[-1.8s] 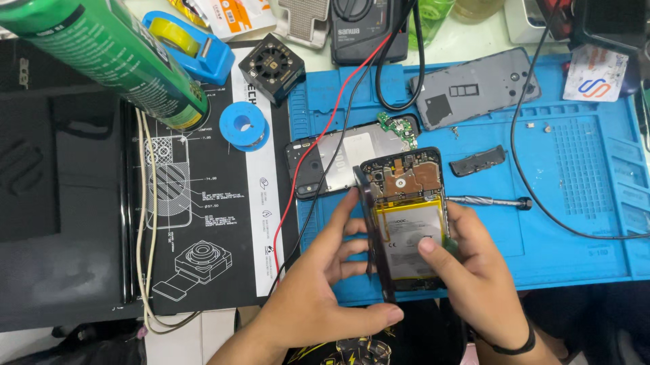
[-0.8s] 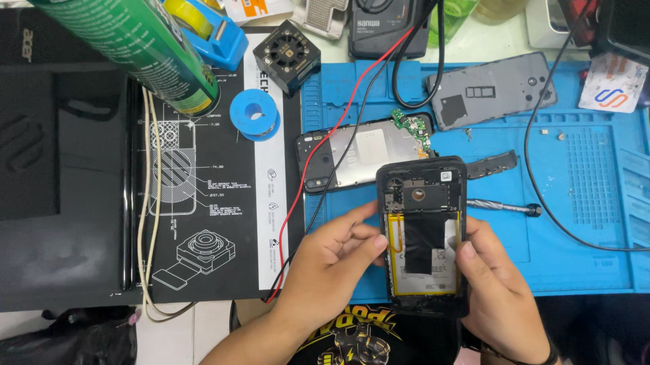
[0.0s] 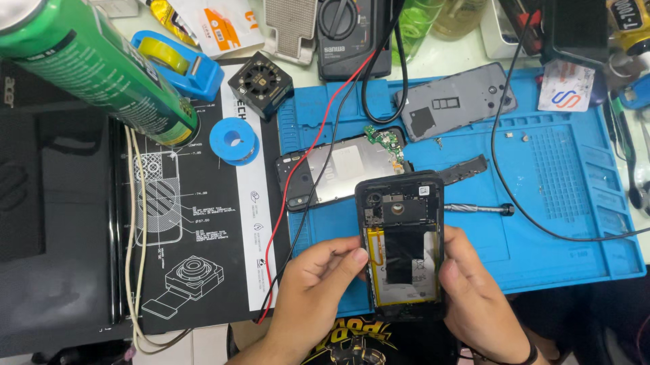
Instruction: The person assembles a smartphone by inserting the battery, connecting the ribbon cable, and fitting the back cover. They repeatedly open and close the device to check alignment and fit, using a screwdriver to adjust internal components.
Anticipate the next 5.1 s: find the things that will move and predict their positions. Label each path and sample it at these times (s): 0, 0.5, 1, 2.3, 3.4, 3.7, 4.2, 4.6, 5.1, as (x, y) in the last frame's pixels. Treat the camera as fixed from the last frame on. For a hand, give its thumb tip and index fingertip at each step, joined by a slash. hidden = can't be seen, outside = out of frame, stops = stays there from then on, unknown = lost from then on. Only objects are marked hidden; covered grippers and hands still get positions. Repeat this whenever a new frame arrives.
black smartphone with exposed battery: (401, 245) (403, 244) (389, 244) (416, 262) (462, 250) (468, 248) (403, 273) (349, 262) (388, 319)
left hand: (359, 258)/(367, 243) (358, 253)/(368, 260) (345, 237)/(374, 247) (372, 257)/(391, 260) (429, 289)/(432, 266) (433, 290)/(433, 267) (356, 275)/(365, 268) (300, 254)/(309, 256) (322, 307)/(321, 307)
right hand: (450, 260)/(419, 231) (454, 252)/(418, 236) (439, 239)/(411, 233) (487, 203)/(449, 205) (525, 203)/(485, 219) (531, 210)/(476, 205) (491, 226)/(453, 227) (433, 244)/(396, 237) (488, 272)/(453, 295)

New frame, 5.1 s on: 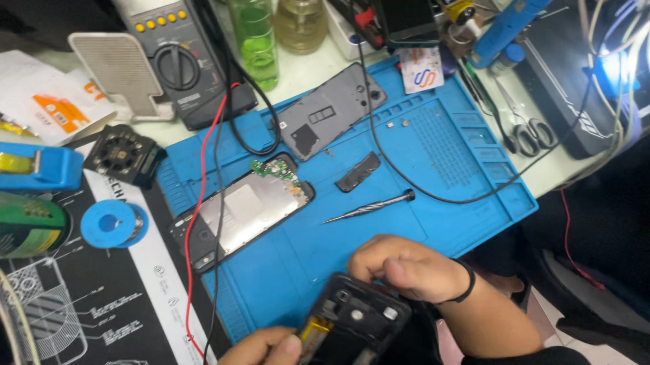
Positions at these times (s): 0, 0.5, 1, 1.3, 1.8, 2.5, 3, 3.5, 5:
black smartphone with exposed battery: (345, 335) (376, 339) (362, 334) (290, 305) (277, 265) (280, 264) (319, 294) (345, 325) (283, 245)
left hand: (290, 343)/(291, 342) outside (311, 355)/(314, 351) (247, 316)/(262, 315) (230, 295)/(247, 282) (236, 291)/(257, 279) (272, 295)/(291, 296) (298, 318)/(315, 325) (248, 297)/(262, 278)
right hand: (393, 269)/(383, 295) (382, 342)/(399, 329) (383, 313)/(380, 321) (348, 329)/(335, 320) (317, 353)/(294, 306) (330, 322)/(325, 294) (361, 241)/(343, 249) (358, 249)/(365, 272) (328, 275)/(329, 248)

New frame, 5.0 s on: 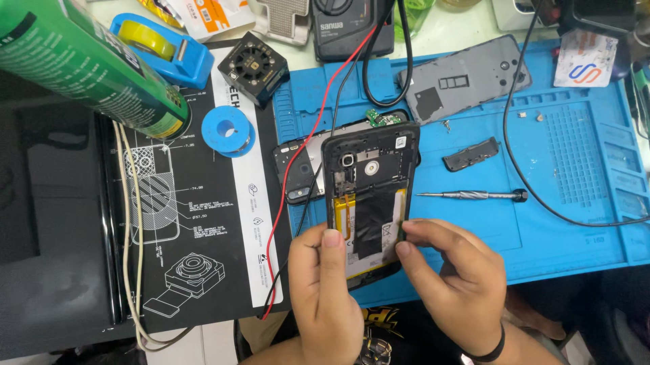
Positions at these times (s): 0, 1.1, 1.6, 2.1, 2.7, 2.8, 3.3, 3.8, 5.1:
black smartphone with exposed battery: (370, 206) (305, 199) (319, 202) (307, 195) (307, 199) (306, 198) (308, 199) (316, 201) (400, 266)
silver precision screwdriver: (472, 195) (472, 195) (466, 203) (405, 266) (391, 259) (387, 260) (411, 274) (482, 213) (492, 203)
left hand: (328, 243)/(341, 230) (266, 230)/(282, 217) (341, 228)/(311, 206) (335, 213)/(300, 202) (341, 220)/(302, 209) (339, 219)/(301, 210) (334, 218)/(302, 203) (347, 227)/(309, 204) (406, 305)/(386, 244)
right hand: (403, 250)/(415, 224) (405, 259)/(402, 235) (470, 220)/(474, 205) (417, 282)/(423, 265) (397, 272)/(404, 256) (389, 271)/(397, 255) (415, 281)/(427, 267) (488, 222)/(497, 206) (484, 228)/(425, 222)

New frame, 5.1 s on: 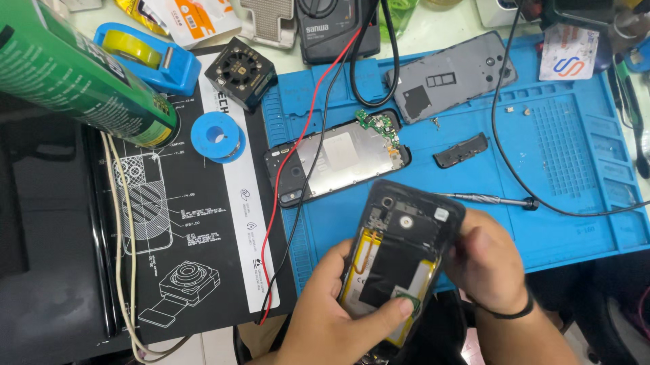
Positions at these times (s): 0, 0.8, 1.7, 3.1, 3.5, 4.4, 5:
black smartphone with exposed battery: (396, 266) (401, 306) (390, 256) (347, 266) (349, 269) (351, 270) (348, 264)
left hand: (403, 304)/(381, 244) (389, 347)/(383, 285) (382, 269)/(348, 202) (359, 256)/(340, 211) (361, 263)/(340, 211) (363, 264)/(345, 208) (358, 253)/(342, 203)
right hand: (477, 224)/(419, 221) (444, 237)/(423, 260) (395, 241)/(356, 257) (372, 287)/(404, 281) (387, 293)/(407, 292) (395, 282)/(396, 279) (390, 280)/(393, 276)

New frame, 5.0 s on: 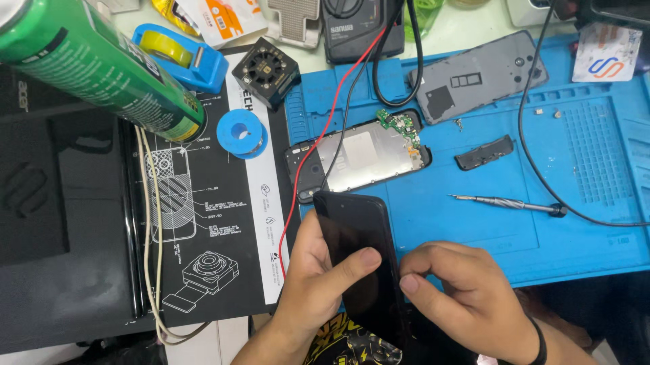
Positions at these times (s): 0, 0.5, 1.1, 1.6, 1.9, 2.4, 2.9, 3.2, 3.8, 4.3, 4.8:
black smartphone with exposed battery: (364, 264) (362, 266) (359, 270) (351, 258) (351, 265) (346, 261) (354, 261) (353, 262) (352, 263) (355, 264) (358, 267)
left hand: (375, 254)/(360, 203) (373, 257)/(357, 214) (370, 269)/(352, 218) (368, 257)/(342, 201) (370, 270)/(341, 204) (365, 260)/(341, 207) (367, 259)/(345, 200) (372, 263)/(345, 209) (366, 258)/(344, 199) (364, 256)/(348, 201) (360, 258)/(351, 206)
right hand: (406, 282)/(409, 279) (402, 287)/(407, 281) (396, 310)/(417, 312) (407, 295)/(406, 282) (405, 300)/(409, 291) (400, 298)/(405, 290) (404, 290)/(402, 266) (407, 290)/(407, 272) (407, 292)/(401, 271) (405, 294)/(403, 278) (407, 294)/(404, 278)

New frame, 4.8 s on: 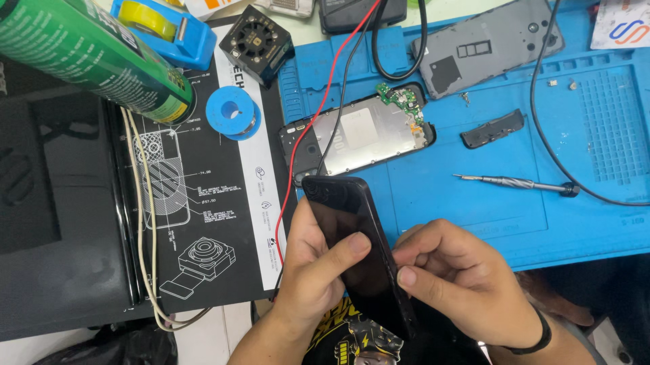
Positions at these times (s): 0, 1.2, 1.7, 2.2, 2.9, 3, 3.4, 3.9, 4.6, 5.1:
black smartphone with exposed battery: (357, 251) (344, 242) (360, 253) (348, 247) (359, 250) (358, 248) (349, 244) (340, 236) (339, 216) (377, 193)
left hand: (359, 242)/(350, 188) (375, 245)/(344, 206) (378, 247)/(355, 205) (364, 237)/(340, 187) (375, 240)/(353, 193) (373, 239)/(350, 189) (367, 231)/(342, 191) (346, 225)/(319, 178) (279, 214)/(379, 179) (357, 247)/(347, 191)
right hand: (409, 278)/(405, 262) (388, 251)/(410, 240) (386, 264)/(412, 265) (375, 277)/(421, 282) (380, 266)/(415, 269) (380, 271)/(417, 271) (373, 271)/(415, 273) (368, 282)/(391, 272) (378, 270)/(419, 229) (405, 252)/(426, 185)

